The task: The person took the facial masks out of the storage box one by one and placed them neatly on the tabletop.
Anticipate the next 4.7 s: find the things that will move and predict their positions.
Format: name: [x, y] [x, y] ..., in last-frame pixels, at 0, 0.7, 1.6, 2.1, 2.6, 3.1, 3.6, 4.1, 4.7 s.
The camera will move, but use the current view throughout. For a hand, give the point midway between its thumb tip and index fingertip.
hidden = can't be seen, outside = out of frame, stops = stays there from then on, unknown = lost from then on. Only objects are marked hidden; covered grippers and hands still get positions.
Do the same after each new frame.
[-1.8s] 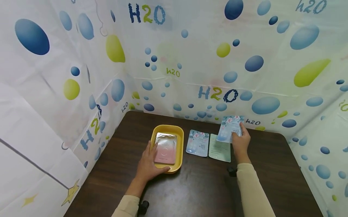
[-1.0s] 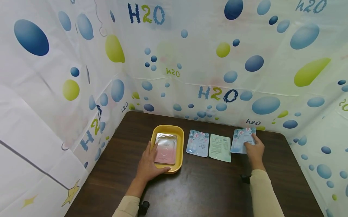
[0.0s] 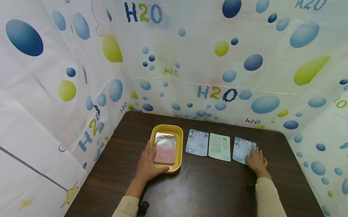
right hand: [247, 152] [248, 154] [253, 152] [255, 142] [251, 133] [234, 127] [219, 122] [199, 121] [177, 125]

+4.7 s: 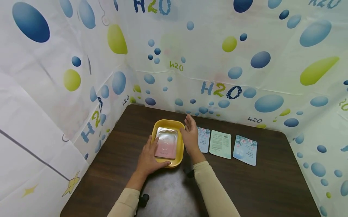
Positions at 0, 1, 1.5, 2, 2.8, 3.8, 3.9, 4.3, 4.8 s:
pink and silver facial mask packet: [166, 143] [166, 143] [166, 142] [164, 145] [164, 145] [178, 139] [181, 139] [191, 141] [198, 150]
right hand: [180, 120] [168, 136] [168, 135] [163, 137] [164, 134] [182, 126] [185, 127] [196, 129] [202, 138]

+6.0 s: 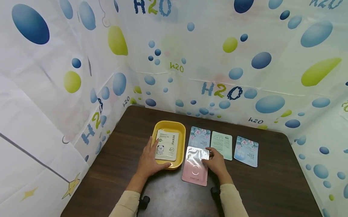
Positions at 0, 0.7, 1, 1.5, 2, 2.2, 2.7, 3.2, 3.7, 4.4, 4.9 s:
right hand: [200, 154] [199, 156] [200, 155] [202, 150] [198, 130] [194, 125] [177, 126] [168, 134] stops

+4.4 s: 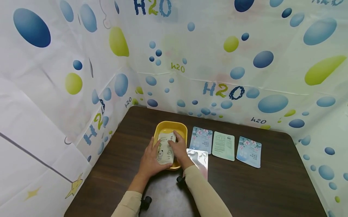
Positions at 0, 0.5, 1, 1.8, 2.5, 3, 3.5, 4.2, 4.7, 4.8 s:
pale facial mask packet with cartoon bear: [166, 148] [167, 147] [175, 138] [197, 132] [219, 148] [222, 161] [223, 173] stops
right hand: [167, 135] [168, 133] [180, 124] [202, 120] [222, 134] [223, 148] [223, 158] [227, 160] stops

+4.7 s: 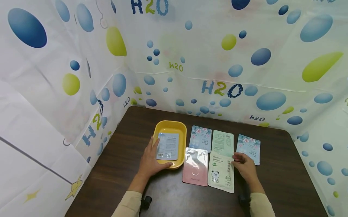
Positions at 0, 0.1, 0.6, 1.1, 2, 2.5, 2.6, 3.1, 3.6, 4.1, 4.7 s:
light blue facial mask packet with printed text: [168, 146] [168, 146] [168, 146] [168, 146] [168, 146] [167, 146] [167, 146] [166, 149] [166, 148] [173, 140] [192, 132]
right hand: [229, 157] [229, 156] [230, 139] [209, 119] [169, 132] [165, 136] [164, 136] [164, 136] [164, 135] [173, 127] [195, 119]

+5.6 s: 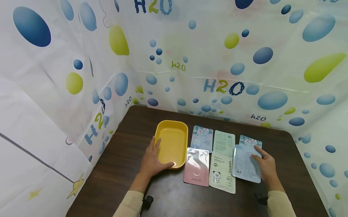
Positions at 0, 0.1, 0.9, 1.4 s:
light blue facial mask packet with printed text: [247, 163] [250, 169] [249, 179] [249, 179]
right hand: [248, 150] [250, 156] [249, 169] [250, 169]

